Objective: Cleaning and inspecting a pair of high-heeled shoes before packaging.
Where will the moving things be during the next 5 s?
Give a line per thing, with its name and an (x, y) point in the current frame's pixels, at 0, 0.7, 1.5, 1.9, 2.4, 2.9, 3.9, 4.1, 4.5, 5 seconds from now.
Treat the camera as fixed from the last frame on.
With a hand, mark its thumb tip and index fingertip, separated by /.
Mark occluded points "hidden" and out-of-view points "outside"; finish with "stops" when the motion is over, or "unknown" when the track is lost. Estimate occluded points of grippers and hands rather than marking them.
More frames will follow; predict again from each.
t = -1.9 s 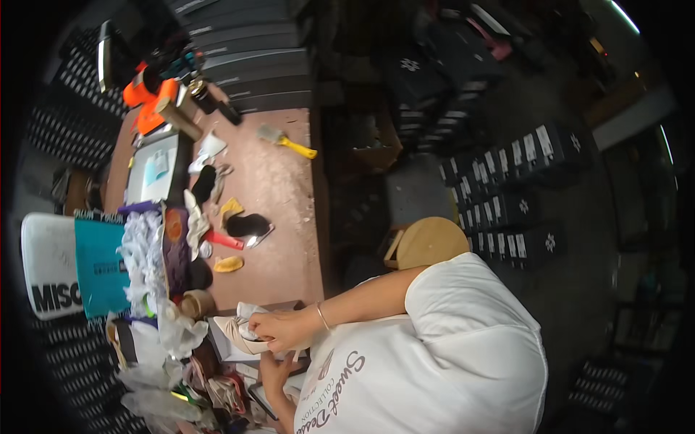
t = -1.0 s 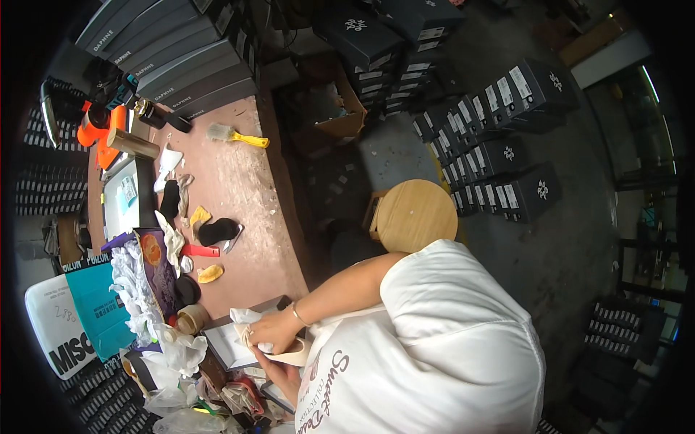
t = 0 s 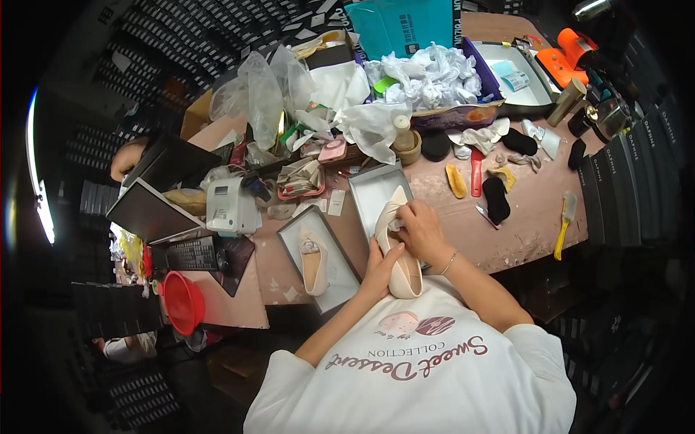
cream high-heeled shoe: (399, 247) (396, 236) (411, 231) (411, 232) (398, 216) stops
cream high-heeled shoe: (313, 260) (313, 256) (350, 242) (353, 249) (372, 261) (404, 265) (380, 242) (381, 238) (377, 243) (367, 245)
yellow cleaning sponge: (456, 180) (456, 180) (456, 180) (456, 180) (456, 180) (450, 174) (420, 121) (402, 123) (414, 121) (471, 161)
clear plastic pump bottle: (403, 133) (403, 133) (403, 133) (403, 133) (403, 133) (403, 133) (403, 133) (407, 131) (412, 130) (443, 140)
white tissue paper sheet: hidden (388, 258) (394, 288) (389, 293) (405, 232) stops
left hand: (402, 245)/(392, 230) (321, 264)/(306, 256) (359, 226)/(378, 247) (346, 226)/(373, 245) (379, 255)/(389, 246) (393, 243)/(403, 230) (378, 222)/(401, 210) (380, 220)/(402, 211) (374, 220)/(400, 211) (355, 212)/(388, 207)
right hand: (400, 232)/(400, 209) (390, 233)/(395, 203) (393, 245)/(383, 263) (380, 244)/(371, 262) (382, 231)/(371, 226) (443, 182)/(455, 167) (423, 130)/(418, 118) (405, 135)/(399, 120) (408, 136)/(404, 116) (472, 140)/(481, 134)

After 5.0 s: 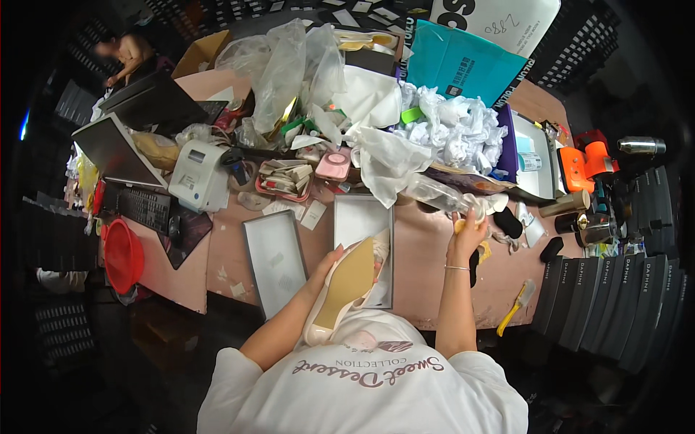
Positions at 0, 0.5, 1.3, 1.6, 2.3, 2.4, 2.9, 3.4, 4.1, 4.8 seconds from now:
cream high-heeled shoe: (343, 289) (333, 289) (334, 317) (333, 314) (334, 311) (335, 314) (338, 316) (331, 314) stops
yellow cleaning sponge: (460, 226) (402, 205) hidden hidden hidden hidden (363, 258) (348, 297) (341, 314) (340, 324)
clear plastic pump bottle: (443, 196) (417, 183) stops
left hand: (338, 246)/(370, 248) (329, 245)/(352, 238) (334, 281)/(351, 260) (332, 280)/(348, 259) (334, 275)/(352, 258) (335, 277)/(353, 260) (337, 281)/(358, 262) (328, 280)/(350, 258) (325, 279)/(347, 257) (323, 276)/(348, 258)
right hand: (471, 209)/(480, 205) (406, 210)/(408, 201) (345, 293)/(353, 291) (327, 329)/(336, 325) (332, 308)/(342, 306) (328, 322)/(337, 319) (359, 254)/(366, 257) (342, 310)/(346, 300) (338, 320)/(343, 317) (340, 332)/(346, 329)

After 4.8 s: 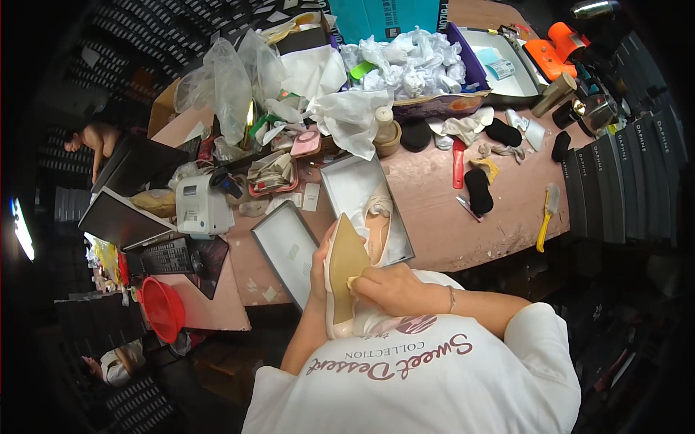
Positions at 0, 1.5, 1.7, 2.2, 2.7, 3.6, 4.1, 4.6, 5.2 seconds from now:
yellow cleaning sponge: (353, 283) (333, 283) (338, 279) (340, 274) (336, 273) (333, 240) (332, 238) (338, 224) (350, 232)
right hand: (360, 293)/(364, 288) (338, 296)/(344, 289) (344, 284)/(349, 279) (346, 288)/(348, 282) (342, 284)/(344, 277) (340, 250)/(346, 246) (339, 252)/(343, 245) (339, 242)/(347, 236) (356, 268)/(359, 265)

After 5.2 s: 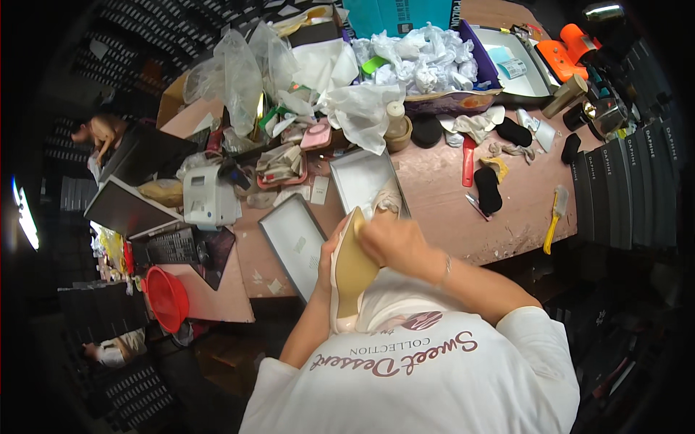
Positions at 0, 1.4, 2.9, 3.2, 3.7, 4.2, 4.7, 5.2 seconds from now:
cream high-heeled shoe: (387, 203) (387, 203) (376, 236) (374, 250) (368, 229) (363, 232) (364, 233) (346, 230)
cream high-heeled shoe: (352, 269) (339, 256) (325, 213) stops
yellow cleaning sponge: (359, 227) (401, 209) (378, 153) (374, 159) (395, 108) (419, 105) (460, 156) (393, 122)
clear plastic pump bottle: (396, 119) (396, 119) (396, 119) (396, 119) (395, 117) (402, 119) (431, 129) (392, 120)
left hand: (332, 230)/(353, 206) (308, 235)/(340, 198) (338, 273)/(359, 259) (368, 208)/(393, 207) (363, 198)/(390, 200) (362, 198)/(388, 199) (359, 200)/(385, 199) (340, 203)/(367, 190)
right hand: (364, 262)/(367, 259) (406, 214)/(407, 213) (390, 147)/(383, 152) (378, 164)/(376, 167) (397, 119)/(394, 102) (414, 119)/(414, 97) (467, 134)/(470, 129) (396, 131)/(393, 124)

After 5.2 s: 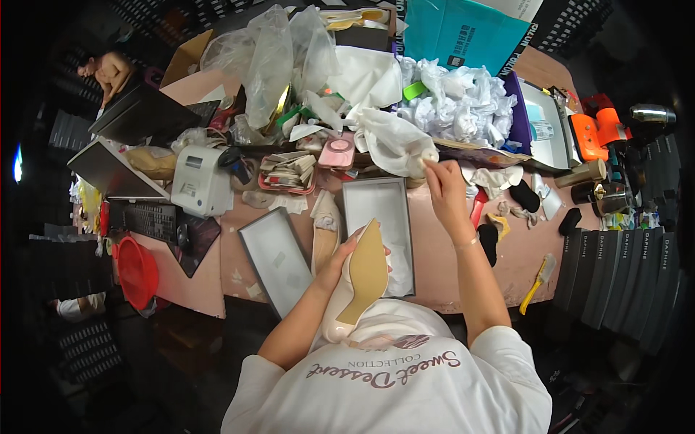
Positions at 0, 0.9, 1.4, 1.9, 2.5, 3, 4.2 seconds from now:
cream high-heeled shoe: (361, 280) (358, 305) (359, 304) (355, 308) (366, 300) (356, 297) (353, 291)
yellow cleaning sponge: (425, 165) (398, 250) (379, 302) (391, 271) (404, 233) (386, 272) hidden
white tissue paper sheet: (399, 271) (399, 271) (399, 271) (399, 271) (399, 271) (399, 271) (405, 222)
left hand: (352, 239)/(378, 226) (353, 261)/(376, 247) (359, 258)/(387, 250) (342, 257)/(374, 254) (353, 265)/(387, 244) (348, 253)/(378, 241) (337, 246)/(371, 234)
right hand: (425, 175)/(424, 166) (365, 296)/(372, 291) (380, 336)/(385, 332) (367, 276)/(372, 269) (405, 238)/(408, 235) (383, 301)/(392, 300) (406, 262)/(404, 254)

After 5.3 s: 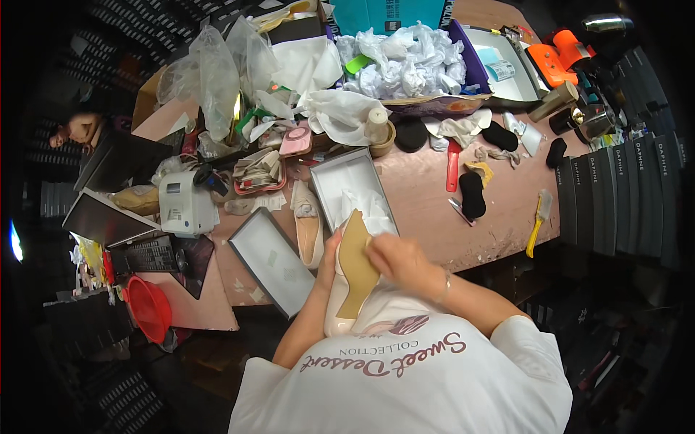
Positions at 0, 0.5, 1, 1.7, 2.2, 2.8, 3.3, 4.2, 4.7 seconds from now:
cream high-heeled shoe: (353, 271) (356, 274) (357, 275) (354, 274) (324, 248) (330, 261) (336, 264) (344, 263) (346, 258)
yellow cleaning sponge: (370, 245) (363, 224) hidden hidden (364, 220) (368, 262) (362, 265) (367, 263) (352, 229)
left hand: (333, 226)/(356, 216) (341, 227)/(366, 219) (338, 225)/(366, 219) (335, 228)/(361, 216) (290, 225)/(311, 192) (297, 244)/(320, 210) (306, 251)/(331, 215) (314, 244)/(340, 211) (316, 242)/(342, 208)
right hand: (365, 257)/(375, 255) (358, 271)/(369, 266) (350, 239)/(359, 233) (359, 250)/(370, 245) (368, 235)/(368, 223) (364, 271)/(366, 263) (362, 275)/(359, 265) (368, 273)/(367, 263) (361, 260)/(364, 250)

